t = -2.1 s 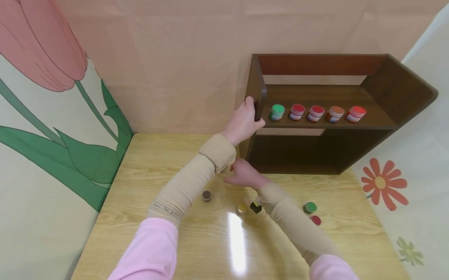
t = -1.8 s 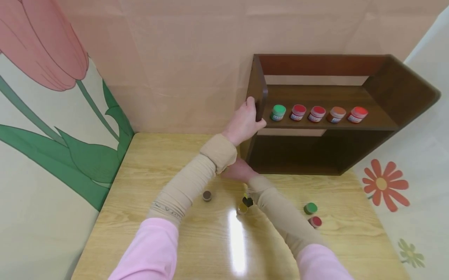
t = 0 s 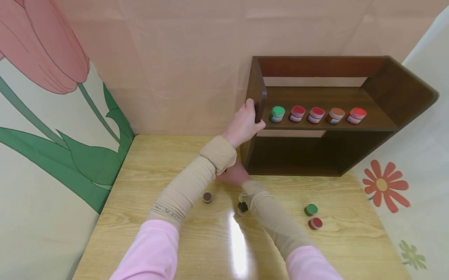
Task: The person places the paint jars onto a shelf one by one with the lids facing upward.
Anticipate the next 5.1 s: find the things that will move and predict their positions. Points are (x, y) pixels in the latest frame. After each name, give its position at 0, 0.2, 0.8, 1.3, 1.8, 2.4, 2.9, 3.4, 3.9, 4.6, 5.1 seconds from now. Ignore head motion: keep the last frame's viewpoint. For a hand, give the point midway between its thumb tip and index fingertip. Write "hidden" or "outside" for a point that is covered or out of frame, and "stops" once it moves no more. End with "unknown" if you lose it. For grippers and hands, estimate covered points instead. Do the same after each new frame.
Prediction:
magenta paint jar: hidden hidden (229, 169) (234, 167) (241, 165) (261, 160) (269, 157) (270, 156) (264, 158) (259, 162) (259, 162)
right hand: (229, 170) (228, 169) (234, 173) (243, 170) (252, 168) (271, 162) (279, 158) (280, 157) (274, 159) (269, 165) (268, 166)

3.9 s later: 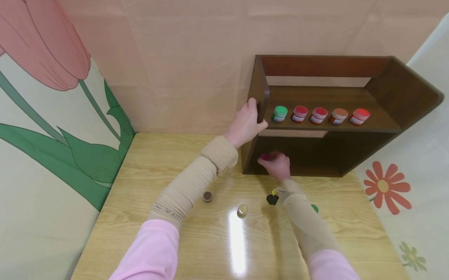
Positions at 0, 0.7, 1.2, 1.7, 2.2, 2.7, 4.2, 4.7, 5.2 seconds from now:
magenta paint jar: (265, 158) (260, 162) stops
right hand: (275, 159) (270, 165) (269, 166) (270, 167) (271, 161) (280, 154) (237, 188) (223, 196) (220, 198)

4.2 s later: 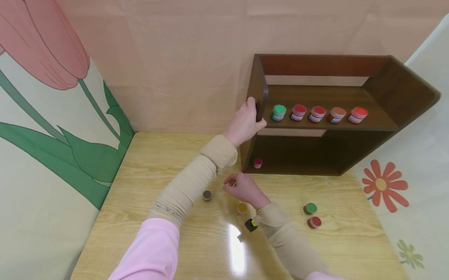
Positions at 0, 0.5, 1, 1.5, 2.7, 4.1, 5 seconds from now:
dark brown paint jar: (207, 195) (207, 195) (207, 195) (208, 194) (220, 181) (242, 176) (275, 163)
right hand: (236, 186) (222, 195) (220, 196) (219, 197) (227, 183) (256, 177) (287, 166)

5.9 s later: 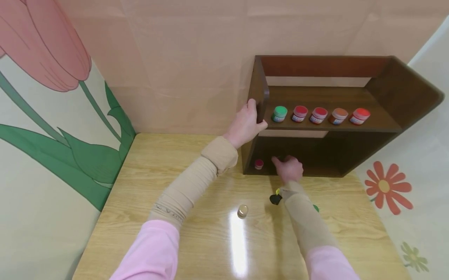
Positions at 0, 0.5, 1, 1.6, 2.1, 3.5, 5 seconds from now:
right hand: (289, 161) (285, 161) (285, 163) (288, 159) (294, 153) (268, 186) (255, 209)

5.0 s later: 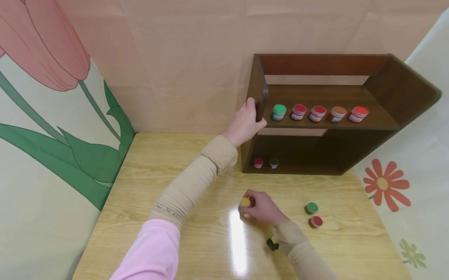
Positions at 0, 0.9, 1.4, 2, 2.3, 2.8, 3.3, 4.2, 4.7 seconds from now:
yellow paint jar: (245, 203) (258, 190) (271, 185) (287, 170) (290, 165) (292, 158) (288, 161) stops
right hand: (254, 207) (267, 193) (279, 186) (297, 170) (300, 165) (302, 159) (298, 162) stops

